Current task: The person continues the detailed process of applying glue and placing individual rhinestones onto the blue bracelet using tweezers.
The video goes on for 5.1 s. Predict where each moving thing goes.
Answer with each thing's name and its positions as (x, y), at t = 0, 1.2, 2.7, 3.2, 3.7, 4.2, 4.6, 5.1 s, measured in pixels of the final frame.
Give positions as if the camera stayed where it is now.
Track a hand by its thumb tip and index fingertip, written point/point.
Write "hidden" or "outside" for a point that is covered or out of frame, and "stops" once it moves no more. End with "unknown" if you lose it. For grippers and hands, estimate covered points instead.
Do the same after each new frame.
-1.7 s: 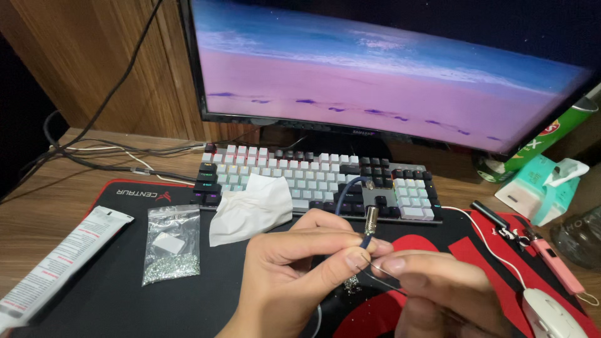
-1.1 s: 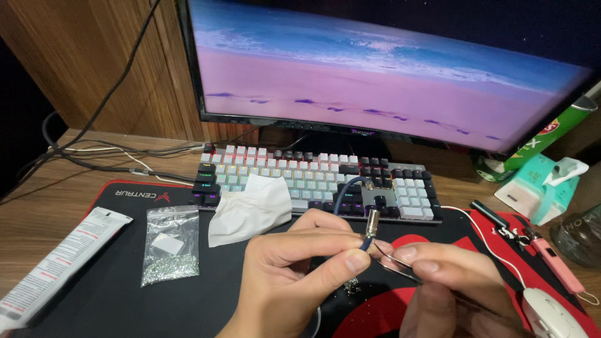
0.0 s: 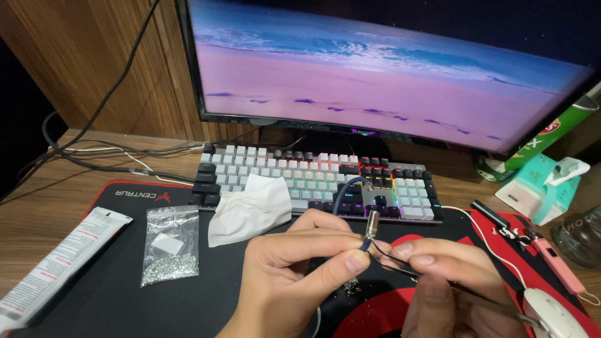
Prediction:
blue cord bracelet with metal clasp: (338, 207) (339, 206) (346, 207) (331, 202) (331, 200) (337, 201) (333, 201) (323, 197)
metal tweezers: (451, 286) (452, 282) (459, 281) (447, 296) (440, 297) (450, 291) (445, 275) (414, 292)
left hand: (363, 257)/(369, 243) (363, 258)/(368, 248) (364, 253)/(372, 252) (356, 245)/(363, 260) (357, 247)/(366, 254) (363, 251)/(371, 261) (358, 246)/(367, 257) (356, 238)/(365, 247)
right hand: (442, 268)/(424, 264) (448, 262)/(425, 267) (460, 271)/(433, 262) (433, 277)/(411, 273) (418, 283)/(398, 274) (433, 269)/(414, 272) (439, 271)/(424, 255) (411, 283)/(389, 259)

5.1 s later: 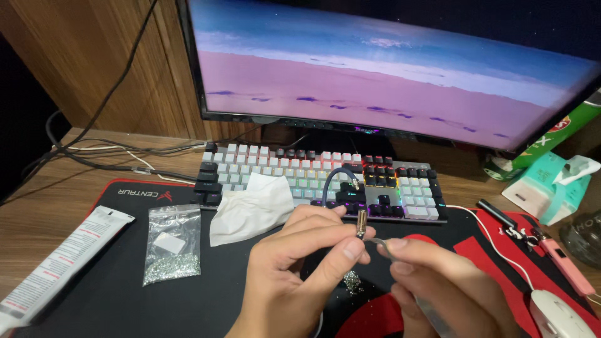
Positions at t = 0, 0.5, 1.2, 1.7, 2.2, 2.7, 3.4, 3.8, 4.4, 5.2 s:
blue cord bracelet with metal clasp: (325, 197) (325, 196) (321, 197) (319, 196) (321, 195) (329, 198) (342, 207) stops
metal tweezers: (418, 296) (416, 296) (411, 299) (407, 300) (461, 295) (456, 295) (418, 306) (418, 304) (420, 304) (398, 302)
left hand: (358, 240)/(368, 249) (360, 243)/(367, 245) (369, 254)/(365, 245) (363, 255)/(365, 250) (362, 252)/(362, 253) (362, 255)/(365, 266) (369, 272)/(374, 268) (373, 273)/(377, 269) (374, 275)/(378, 270) (363, 267)/(369, 283)
right hand: (415, 285)/(392, 261) (408, 276)/(392, 266) (400, 293)/(382, 265) (390, 294)/(388, 273) (447, 274)/(435, 271) (439, 270)/(423, 267) (420, 330)/(407, 290) outside/(406, 294) (429, 323)/(396, 283) outside/(394, 298)

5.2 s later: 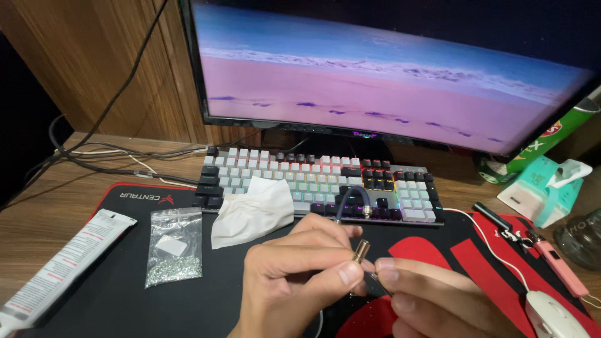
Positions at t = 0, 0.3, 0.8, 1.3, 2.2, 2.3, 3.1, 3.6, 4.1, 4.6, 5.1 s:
blue cord bracelet with metal clasp: (339, 211) (326, 203) (346, 211) (350, 213) (350, 213) (350, 213) (349, 211) (350, 209) (329, 200) stops
metal tweezers: (394, 300) (408, 300) (419, 303) (414, 307) (415, 305) (415, 305) (421, 302) (479, 285) (509, 273) (506, 270) (500, 261)
left hand: (360, 265)/(366, 281) (344, 239)/(355, 265) (365, 259)/(373, 272) (368, 268)/(378, 270) (369, 271)/(379, 274) (371, 271)/(378, 280) (368, 277)/(373, 275) (378, 272)/(383, 257) (357, 252)/(359, 244) (357, 259)/(361, 244) (366, 254)/(368, 248)
right hand: outside/(390, 295) (423, 315)/(387, 282) (418, 297)/(392, 272) (416, 304)/(393, 278) (418, 331)/(405, 291) (419, 336)/(403, 289) (418, 304)/(392, 275) (458, 277)/(447, 257) (497, 268)/(483, 246) (492, 265)/(481, 242) (486, 252)/(473, 236)

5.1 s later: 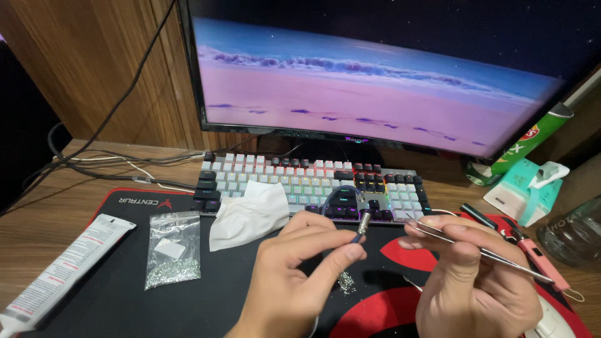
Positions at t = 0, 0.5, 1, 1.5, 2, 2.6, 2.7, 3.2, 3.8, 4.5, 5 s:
blue cord bracelet with metal clasp: (327, 202) (314, 194) (310, 194) (307, 192) (310, 193) (332, 213) (334, 215) (331, 215) (333, 219) (313, 199) (299, 190)
metal tweezers: (479, 251) (445, 245) (407, 293) (399, 302) (403, 297) (414, 268) (413, 267) (411, 267) (415, 277) (404, 276) (389, 271)
left hand: (359, 248)/(361, 243) (349, 241)/(349, 229) (338, 233)/(340, 222) (337, 231)/(338, 219) (340, 234)/(341, 224) (360, 263)/(363, 244) (365, 271)/(366, 248) (357, 256)/(362, 239) (362, 263)/(364, 249) (342, 242)/(343, 225) (333, 233)/(337, 219)
right hand: (466, 242)/(456, 230) (431, 235)/(419, 229) (384, 292)/(381, 299) (384, 302)/(383, 304) (388, 295)/(384, 307) (414, 267)/(395, 264) (412, 266)/(392, 262) (408, 264)/(388, 265) (404, 268)/(394, 266) (388, 270)/(383, 271) (375, 268)/(372, 268)

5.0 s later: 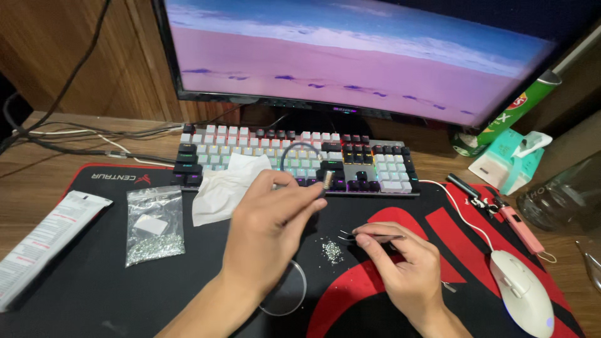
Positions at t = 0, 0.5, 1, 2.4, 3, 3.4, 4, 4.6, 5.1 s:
blue cord bracelet with metal clasp: (284, 158) (298, 156) (295, 154) (302, 162) (304, 164) (304, 163) (303, 165) (271, 136) (269, 138)
metal tweezers: (376, 238) (373, 240) (368, 240) (366, 240) (366, 240) (368, 239) (371, 237) (304, 260) (297, 260)
left hand: (319, 201)/(324, 186) (322, 201)/(323, 193) (308, 200)/(317, 183) (319, 196)/(319, 181) (320, 199)/(321, 182) (321, 199)/(320, 183) (321, 199)/(321, 185) (283, 166)/(279, 155) (284, 167)/(281, 153)
right hand: (362, 236)/(359, 236) (359, 240)/(356, 236) (360, 239)/(355, 244) (358, 241)/(356, 247) (359, 241)/(355, 246) (361, 238)/(357, 246) (363, 237)/(358, 243) (291, 259)/(292, 267) (283, 261)/(285, 266)

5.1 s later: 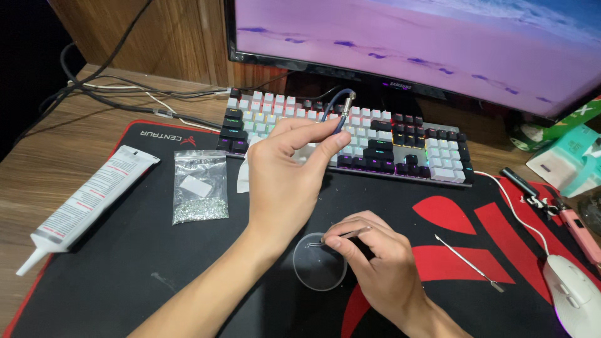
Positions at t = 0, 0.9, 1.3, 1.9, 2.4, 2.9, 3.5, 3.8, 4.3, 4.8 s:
blue cord bracelet with metal clasp: (331, 104) (332, 105) (333, 106) (333, 108) (332, 107) (381, 161) (431, 160) (426, 158) stops
metal tweezers: (343, 237) (340, 238) (342, 237) (341, 238) (345, 235) (482, 184) (500, 227) (497, 233) stops
left hand: (344, 137)/(340, 123) (346, 139)/(343, 124) (347, 139)/(344, 125) (347, 141)/(344, 126) (345, 141)/(342, 125) (388, 176)/(385, 164) (417, 204)/(419, 190) (415, 208)/(412, 193) stops
right hand: (329, 236)/(330, 241) (327, 239)/(328, 241) (330, 237)/(328, 242) (329, 237)/(328, 243) (336, 233)/(332, 242) (470, 171)/(452, 173) (483, 216)/(466, 204) (477, 221)/(462, 208) stops

